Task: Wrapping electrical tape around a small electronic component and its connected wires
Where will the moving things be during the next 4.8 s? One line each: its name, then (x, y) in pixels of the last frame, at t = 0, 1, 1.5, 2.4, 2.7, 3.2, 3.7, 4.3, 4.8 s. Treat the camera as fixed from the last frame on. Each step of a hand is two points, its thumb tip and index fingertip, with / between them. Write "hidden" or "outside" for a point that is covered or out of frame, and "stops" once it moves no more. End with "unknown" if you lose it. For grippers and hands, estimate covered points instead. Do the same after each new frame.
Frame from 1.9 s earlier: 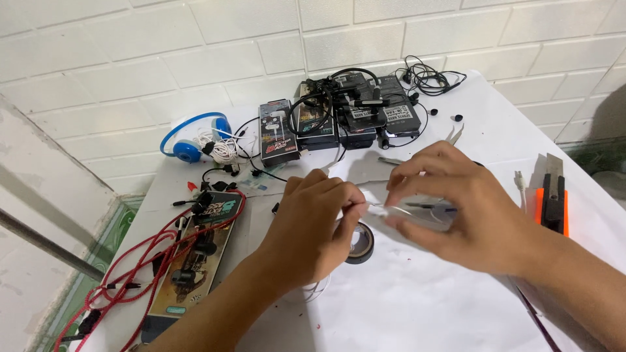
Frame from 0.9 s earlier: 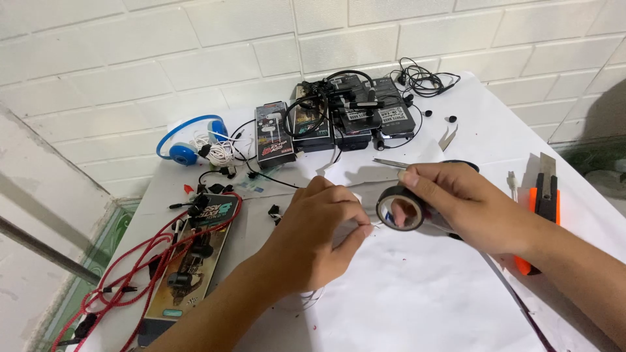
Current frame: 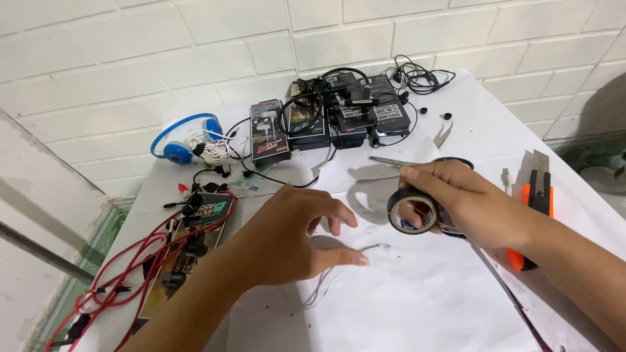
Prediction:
black electrical tape roll: (413, 210) (409, 222) (421, 227) (423, 232) stops
thin white earphone wires: (321, 282) (321, 282) (321, 282) (306, 273) (305, 263) (302, 270) (304, 293) (309, 277) (308, 289)
left hand: (366, 266)/(357, 234) (313, 186)/(316, 189) (291, 199)/(301, 191) (298, 222)/(287, 223) (299, 206)/(299, 210) (300, 209)/(301, 203) (310, 207)/(303, 212) (297, 249)/(287, 253) (318, 202)/(322, 196)
right hand: (399, 170)/(416, 218) (393, 180)/(411, 240) (395, 182)/(386, 238) (391, 187)/(379, 242) (393, 186)/(378, 241) (393, 190)/(383, 244) (392, 192)/(387, 249) (392, 191)/(391, 249) (391, 193)/(391, 252)

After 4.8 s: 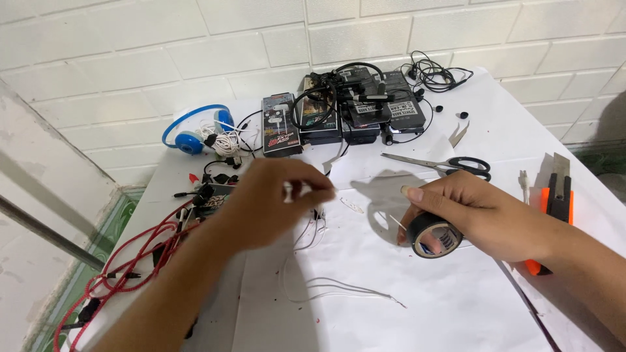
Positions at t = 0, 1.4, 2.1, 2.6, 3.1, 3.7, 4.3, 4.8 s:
black electrical tape roll: (434, 235) (388, 220) (389, 220) (381, 213) (387, 217) (389, 213) (382, 201) (389, 204)
thin white earphone wires: (318, 284) (350, 289) stops
white cable with stripped end: (398, 223) (437, 239) (429, 241) hidden hidden (430, 243) (435, 243) (438, 244)
left hand: (330, 197)/(335, 192) (364, 209)/(384, 191) (374, 209)/(381, 204) (366, 207)/(368, 201) (369, 212)/(381, 194) (401, 241)/(391, 185) (383, 204)/(390, 173) (377, 199)/(386, 173)
right hand: (406, 191)/(403, 251) (395, 220)/(383, 243) (393, 207)/(386, 241) (394, 225)/(382, 226) (395, 240)/(380, 235) (393, 212)/(410, 243) (392, 230)/(377, 220) (395, 236)/(374, 204)

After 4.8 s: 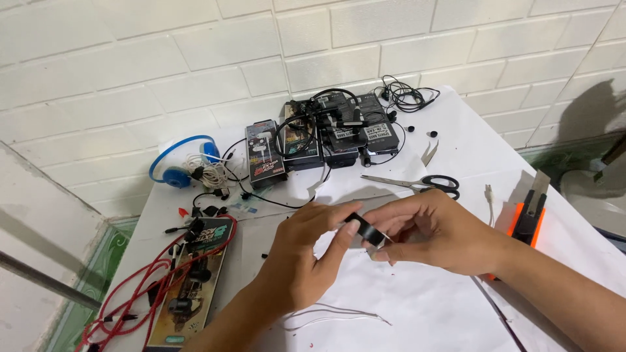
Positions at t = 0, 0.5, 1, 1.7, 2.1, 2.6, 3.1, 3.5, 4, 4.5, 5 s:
left hand: (355, 229)/(361, 205) (361, 236)/(363, 199) (356, 236)/(364, 206) (375, 256)/(373, 215) (356, 233)/(367, 217) (385, 262)/(369, 213) (355, 228)/(367, 213) (364, 239)/(368, 212) (351, 228)/(366, 215) (380, 254)/(368, 208) (357, 230)/(359, 208)
right hand: (375, 260)/(354, 230) (374, 259)/(351, 226) (368, 254)/(365, 253) (377, 225)/(379, 252) (374, 264)/(360, 254) (376, 233)/(386, 264) (376, 257)/(373, 251) (375, 244)/(373, 251) (376, 253)/(371, 244) (375, 232)/(380, 250) (373, 254)/(360, 249)

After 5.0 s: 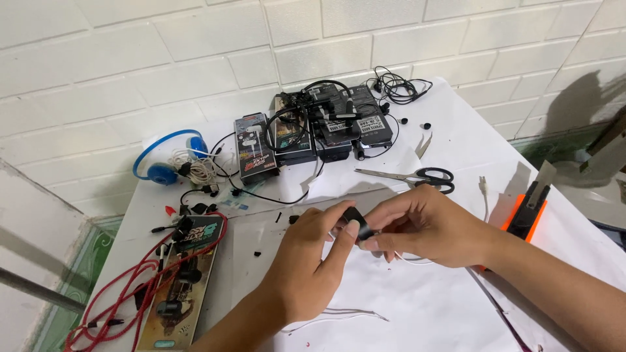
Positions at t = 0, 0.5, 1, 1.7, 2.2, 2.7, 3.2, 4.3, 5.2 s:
black electrical tape roll: (356, 225) (363, 228) (353, 222) (358, 233) (356, 229) (369, 241) (363, 235) (365, 222) (372, 230)
white cable with stripped end: (413, 260) (407, 264) (410, 273) (408, 276) (417, 275) (415, 272) (413, 271) (417, 261) (425, 264)
left hand: (350, 225)/(352, 202) (385, 264)/(366, 195) (366, 238)/(357, 197) (368, 245)/(366, 204) (364, 243)/(356, 198) (355, 243)/(365, 201) (378, 262)/(365, 209) (382, 254)/(363, 197) (384, 257)/(367, 206)
right hand: (367, 249)/(354, 244) (364, 224)/(378, 260) (373, 264)/(361, 255) (365, 246)/(358, 255) (372, 266)/(350, 255) (366, 240)/(379, 267) (368, 229)/(385, 261) (374, 229)/(365, 243) (375, 226)/(370, 248)

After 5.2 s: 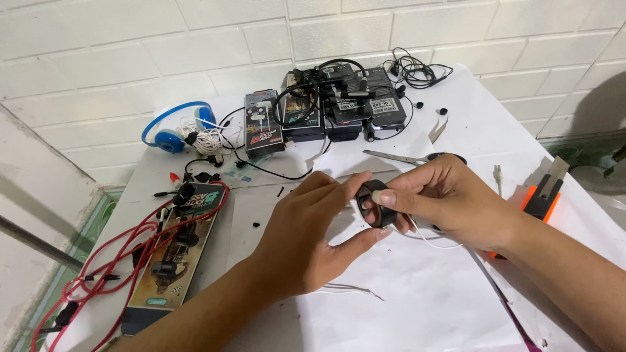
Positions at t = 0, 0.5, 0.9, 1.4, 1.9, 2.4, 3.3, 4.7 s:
black electrical tape roll: (376, 203) (370, 199) (368, 200) (367, 207) (368, 213) (377, 224) (370, 209) (368, 213)
left hand: (385, 232)/(372, 177) (380, 225)/(365, 197) (374, 222)/(365, 208) (383, 235)/(370, 185) (383, 246)/(373, 189) (387, 244)/(379, 188) (380, 236)/(369, 174) (380, 244)/(368, 177)
right hand: (379, 200)/(372, 224) (379, 212)/(364, 214) (378, 211)/(368, 223) (376, 212)/(358, 210) (379, 225)/(364, 206) (368, 215)/(399, 243) (379, 208)/(372, 213) (374, 217)/(373, 226)

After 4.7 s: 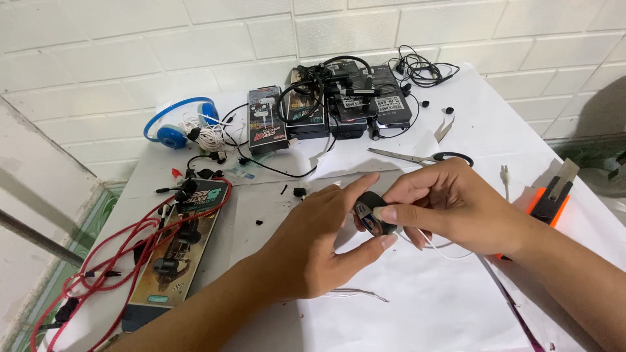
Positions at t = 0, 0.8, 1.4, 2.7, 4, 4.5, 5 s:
black electrical tape roll: (375, 213) (367, 205) (373, 208) (373, 219) (367, 211) (364, 209) (362, 210)
white cable with stripped end: (440, 253) (440, 257) (439, 256) (437, 259) (432, 254) (430, 256) (423, 256)
left hand: (386, 245)/(376, 176) (378, 236)/(367, 165) (380, 227)/(377, 178) (375, 218)/(374, 202) (369, 202)/(366, 198) (363, 199)/(361, 199) (357, 200)/(355, 200)
right hand: (381, 217)/(379, 226) (396, 239)/(362, 217) (383, 238)/(357, 211) (373, 241)/(361, 237) (369, 228)/(351, 212) (363, 224)/(346, 212) (361, 228)/(347, 223)

